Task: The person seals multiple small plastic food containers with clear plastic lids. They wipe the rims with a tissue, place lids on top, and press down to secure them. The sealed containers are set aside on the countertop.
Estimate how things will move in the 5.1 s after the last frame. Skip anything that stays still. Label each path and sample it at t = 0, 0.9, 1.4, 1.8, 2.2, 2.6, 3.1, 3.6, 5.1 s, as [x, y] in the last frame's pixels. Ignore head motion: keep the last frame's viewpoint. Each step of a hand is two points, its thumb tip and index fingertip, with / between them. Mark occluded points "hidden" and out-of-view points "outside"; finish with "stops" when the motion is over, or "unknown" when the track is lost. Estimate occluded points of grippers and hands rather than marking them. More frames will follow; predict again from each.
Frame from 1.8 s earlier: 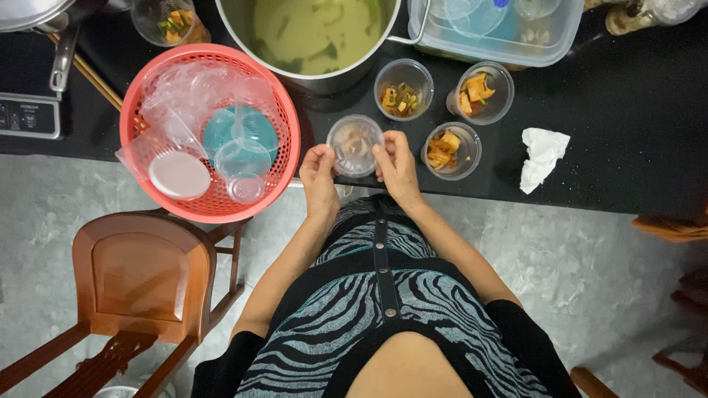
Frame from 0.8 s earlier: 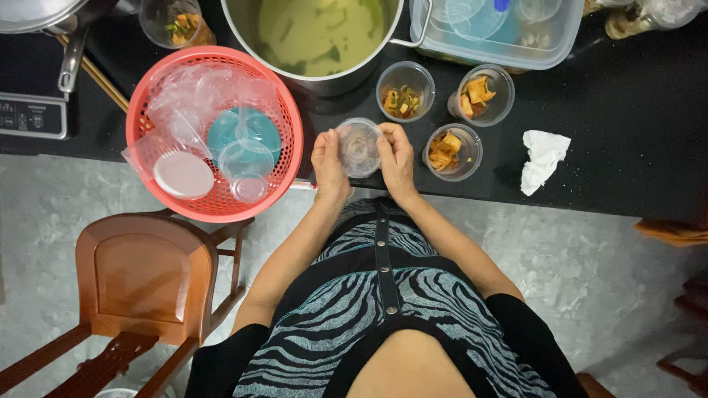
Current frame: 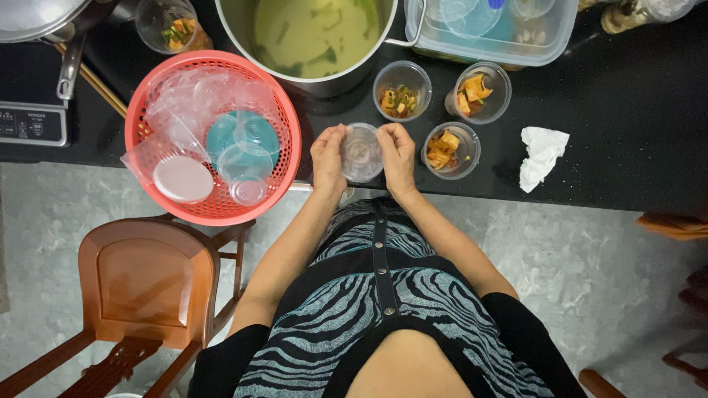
left hand: [340, 127]/[346, 132] [351, 126]/[357, 134] [353, 125]/[357, 136] [368, 134]/[370, 126] [350, 131]/[356, 128] [368, 126]/[365, 131] [352, 125]/[356, 134] [354, 124]/[363, 133] [354, 127]/[350, 125]
right hand: [380, 130]/[376, 136] [374, 127]/[375, 139] [376, 128]/[375, 139] [387, 122]/[379, 138] [386, 139]/[383, 143] [384, 133]/[383, 140] [391, 146]/[388, 149] [391, 132]/[385, 142] [399, 140]/[394, 151]

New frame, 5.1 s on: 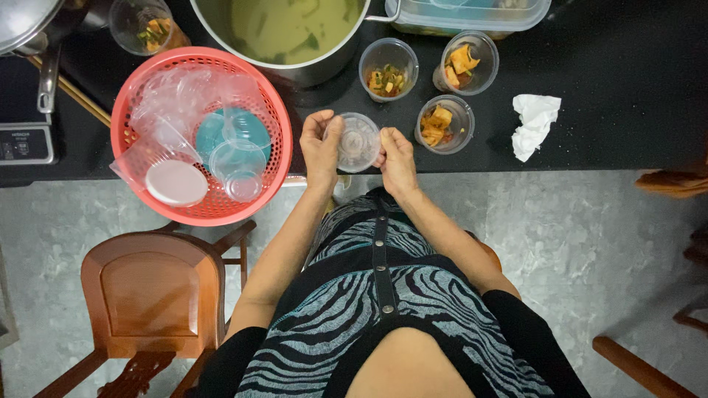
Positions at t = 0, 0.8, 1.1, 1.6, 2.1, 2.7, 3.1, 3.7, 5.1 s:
clear plastic food cup with lid: [355, 143] [357, 147] [358, 150] [353, 148] [350, 142] [356, 141] [358, 141] [358, 144] [513, 107]
left hand: [337, 121]/[334, 119] [344, 116]/[350, 126] [336, 129]/[333, 124] [325, 136]/[332, 140] [327, 155]/[334, 159] [341, 160]/[338, 160] [334, 143]/[331, 142] [331, 127]/[340, 123] [467, 81]/[484, 66]
right hand: [387, 130]/[382, 141] [369, 118]/[367, 128] [367, 119]/[367, 127] [371, 119]/[367, 125] [374, 115]/[369, 127] [378, 118]/[371, 125] [381, 120]/[375, 126] [376, 121]/[366, 122] [522, 84]/[515, 80]

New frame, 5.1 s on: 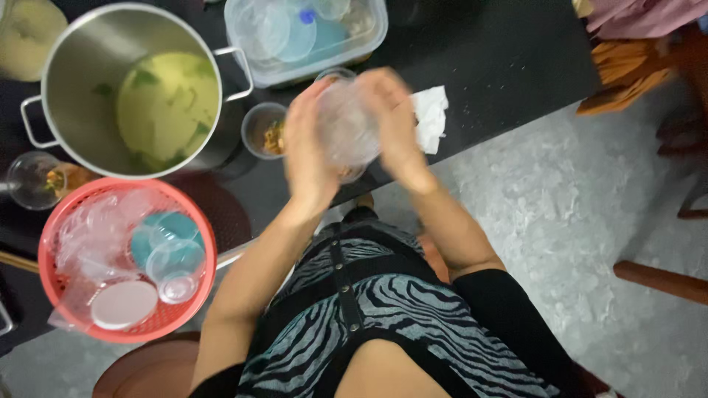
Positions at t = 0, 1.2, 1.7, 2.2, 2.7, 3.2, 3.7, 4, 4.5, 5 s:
clear plastic food cup with lid: [347, 122] [410, 63] [354, 58] stops
white paper tissue: [430, 116] [430, 116] [384, 121] [419, 106] [436, 92] [437, 95] [426, 109] [440, 108] [448, 95] [467, 114]
clear plastic cup of tofu and green onion: [44, 180] [44, 180] [44, 180] [44, 180] [44, 181] [148, 211] [249, 188] [230, 193] stops
left hand: [314, 112]/[326, 93] [416, 40]/[420, 29] [222, 179]/[224, 163] [59, 182]/[44, 187] [16, 200]/[16, 196] [141, 228]/[138, 212] [263, 189]/[263, 184] [206, 188]/[204, 186] [98, 200]/[89, 196] [81, 188]/[68, 188]
right hand: [365, 94]/[360, 92] [434, 34]/[432, 32] [388, 126]/[383, 120] [419, 93]/[423, 86] [434, 111]/[443, 91] [438, 108]/[447, 104] [443, 114]/[448, 109] [461, 105]/[466, 91] [455, 106]/[457, 96] [483, 100]/[476, 101]

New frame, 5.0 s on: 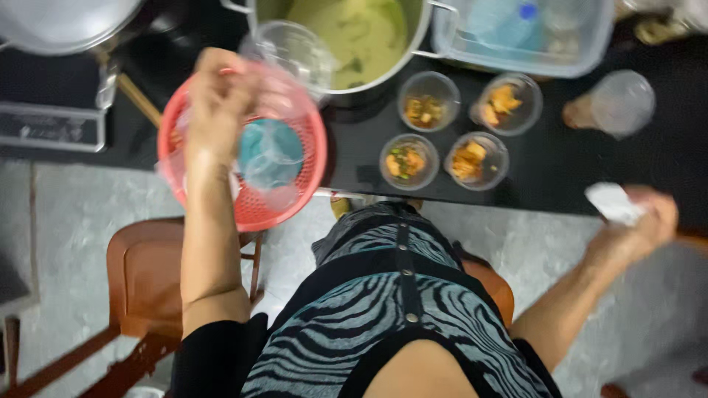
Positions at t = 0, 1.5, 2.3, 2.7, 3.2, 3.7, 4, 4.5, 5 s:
white paper tissue: [614, 203] [490, 184] [469, 199] [501, 197] [463, 205] [491, 220] [506, 210] [487, 230] [424, 189]
clear round plastic lid: [290, 61] [472, 188] [497, 184] [484, 186] [461, 178] [501, 197] [534, 202] [459, 205] [403, 159]
left hand: [255, 79]/[244, 73] [479, 161]/[507, 172] [492, 156]/[523, 173] [485, 155]/[514, 176] [454, 120]/[476, 136] [502, 160]/[505, 176] [510, 179]/[519, 194] [441, 190]/[452, 190] [366, 155]/[362, 132]
right hand: [643, 202]/[632, 198] [479, 192]/[497, 187] [466, 213]/[470, 203] [497, 210]/[502, 199] [464, 207]/[467, 202] [500, 230]/[499, 222] [509, 220]/[508, 214] [471, 228]/[481, 214] [416, 179]/[416, 181]

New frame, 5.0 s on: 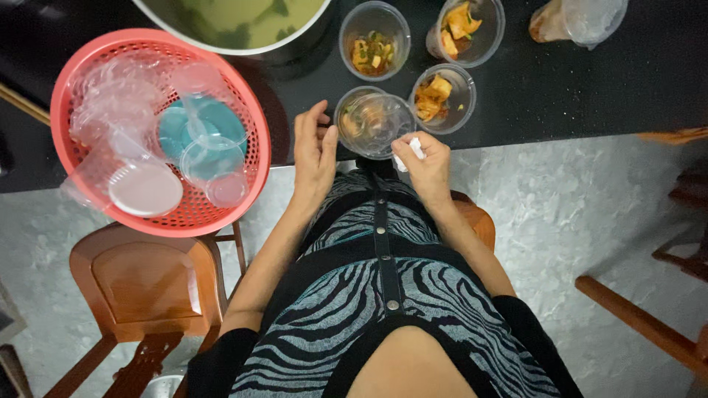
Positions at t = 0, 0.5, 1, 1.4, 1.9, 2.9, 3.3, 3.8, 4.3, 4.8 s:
white paper tissue: [407, 154] [402, 152] [441, 179] [440, 178] [423, 182] [272, 129] [258, 171] [318, 126] [282, 215] [278, 198]
clear round plastic lid: [378, 126] [390, 118] [399, 220] stops
clear round plastic lid: hidden hidden hidden hidden [166, 107] [238, 140] [242, 168] [272, 169] [255, 171] [252, 175]
left hand: [336, 129]/[326, 104] [354, 139]/[340, 109] [368, 144]/[344, 114] [181, 123]/[152, 106] [161, 114]/[141, 100] [213, 153]/[212, 151] [222, 164]/[219, 161] [245, 161]/[240, 152] [193, 185]/[229, 110] [199, 186]/[231, 117]
right hand: [396, 144]/[396, 146] [390, 140]/[397, 144] [432, 164]/[431, 162] [440, 171]/[431, 163] [421, 174]/[411, 163] [289, 135]/[273, 128] [277, 166]/[262, 159] [317, 141]/[308, 120] [301, 220]/[276, 210] [291, 196]/[266, 188]

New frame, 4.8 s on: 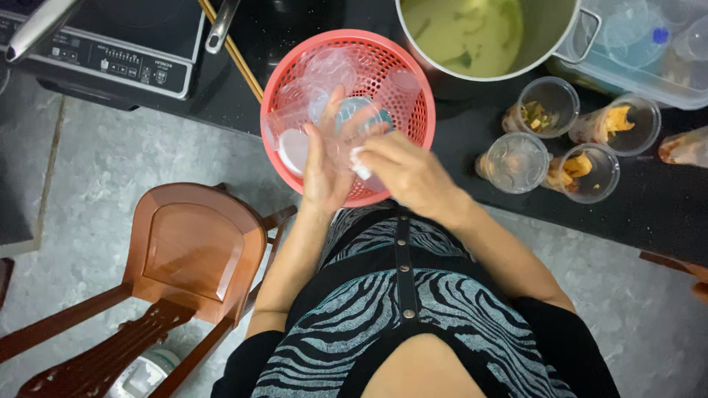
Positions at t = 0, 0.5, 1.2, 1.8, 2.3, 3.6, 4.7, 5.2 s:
white paper tissue: [361, 163] [395, 148] [447, 135] [458, 128] [372, 97] [367, 157] [366, 140] [398, 156]
clear round plastic lid: [354, 133] [360, 118] [401, 121] [406, 117] stops
clear round plastic lid: hidden hidden hidden [306, 75] [371, 116] [375, 125] [351, 116] [362, 91]
left hand: [304, 128]/[344, 90] [314, 114]/[345, 76] [322, 78]/[317, 64] [293, 63]/[294, 60] [363, 108]/[356, 102] [337, 114]/[368, 75] [305, 106]/[353, 68] [354, 114]/[353, 60]
right hand: [371, 166]/[357, 149] [410, 154]/[400, 142] [429, 135]/[433, 130] [440, 132]/[450, 119] [387, 120]/[380, 96] [376, 168]/[360, 152] [382, 148]/[372, 133] [405, 151]/[397, 143]

